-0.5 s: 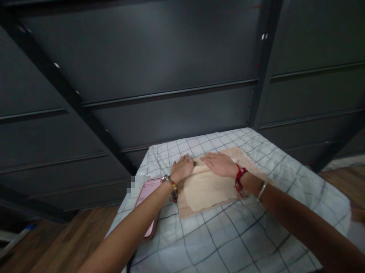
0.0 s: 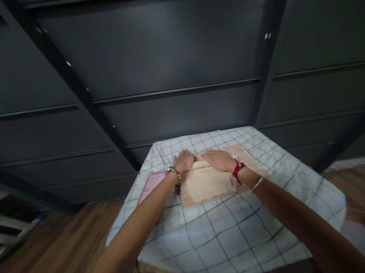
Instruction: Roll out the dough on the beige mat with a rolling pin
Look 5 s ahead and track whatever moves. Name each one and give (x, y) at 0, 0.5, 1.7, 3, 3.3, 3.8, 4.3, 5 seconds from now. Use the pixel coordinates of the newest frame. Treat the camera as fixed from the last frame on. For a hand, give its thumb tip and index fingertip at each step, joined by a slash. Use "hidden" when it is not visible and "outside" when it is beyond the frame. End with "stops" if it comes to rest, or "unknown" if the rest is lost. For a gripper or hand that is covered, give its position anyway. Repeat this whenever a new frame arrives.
light wooden rolling pin: (205, 164) (208, 168) (209, 177) (208, 171) stops
right hand: (207, 162)/(202, 161) (206, 165)/(201, 162) (210, 182)/(205, 176) (208, 174)/(207, 172) (209, 174)/(206, 173) (210, 174)/(208, 174) (210, 174)/(208, 176) (210, 174)/(207, 171)

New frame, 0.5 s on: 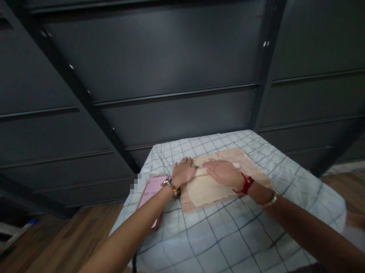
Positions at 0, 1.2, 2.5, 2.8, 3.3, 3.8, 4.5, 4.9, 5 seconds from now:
light wooden rolling pin: (208, 171) (210, 180) (209, 174) stops
left hand: (193, 165)/(194, 161) (195, 178)/(192, 169) (194, 167)/(193, 166) stops
right hand: (207, 168)/(202, 165) (211, 185)/(206, 178) (209, 177)/(208, 175) (209, 177)/(207, 175) (211, 177)/(209, 176) (210, 177)/(209, 179) (211, 177)/(208, 174) (206, 171)/(207, 173) (206, 170)/(208, 173)

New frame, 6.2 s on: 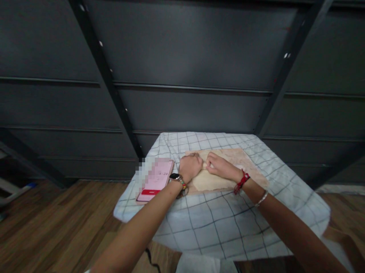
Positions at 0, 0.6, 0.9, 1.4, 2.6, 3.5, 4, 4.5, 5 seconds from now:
left hand: (199, 158)/(197, 160) (199, 158)/(197, 160) (198, 158)/(198, 160) (199, 158)/(197, 160) (199, 157)/(197, 160) (199, 157)/(197, 159) (199, 158)/(197, 159) (204, 160)/(206, 152) (200, 159)/(203, 149)
right hand: (208, 167)/(209, 167) (208, 167)/(209, 169) (208, 166)/(207, 167) (208, 168)/(207, 169) (209, 163)/(210, 166) (206, 168)/(208, 171) (213, 165)/(208, 157) (219, 167)/(215, 162) (219, 169)/(216, 165)

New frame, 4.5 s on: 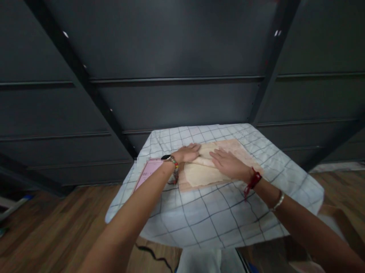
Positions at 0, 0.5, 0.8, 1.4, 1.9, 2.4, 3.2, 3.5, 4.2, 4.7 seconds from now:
light wooden rolling pin: (208, 162) (204, 166) (201, 171) (202, 163) (201, 175) (202, 161) (204, 166) (204, 172) (204, 174) (200, 178)
left hand: (198, 155)/(200, 146) (194, 154)/(196, 144) (193, 155)/(196, 145) (192, 158)/(194, 147) (193, 159)/(195, 148) (191, 151)/(190, 141) (196, 156)/(197, 145) (196, 158)/(198, 147) (197, 162)/(198, 151) (195, 167)/(197, 155)
right hand: (213, 160)/(209, 155) (213, 162)/(210, 159) (212, 167)/(209, 162) (213, 161)/(210, 158) (210, 166)/(203, 159) (208, 155)/(202, 150) (212, 160)/(207, 151) (211, 164)/(205, 155) unknown

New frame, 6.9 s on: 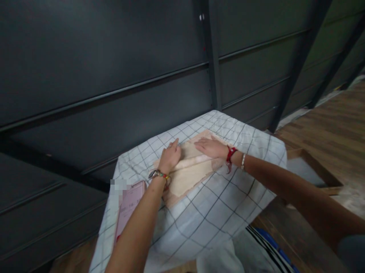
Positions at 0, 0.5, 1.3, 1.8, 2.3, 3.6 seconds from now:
light wooden rolling pin: (193, 161) (189, 170) (199, 152) (199, 149) (199, 154) (198, 147)
left hand: (178, 149)/(180, 141) (180, 161)/(181, 151) (187, 142)/(189, 132) (191, 138)/(190, 131) (187, 141)/(188, 133) (189, 132)/(189, 125)
right hand: (196, 150)/(193, 149) (198, 175)/(198, 168) (201, 157)/(201, 150) unknown

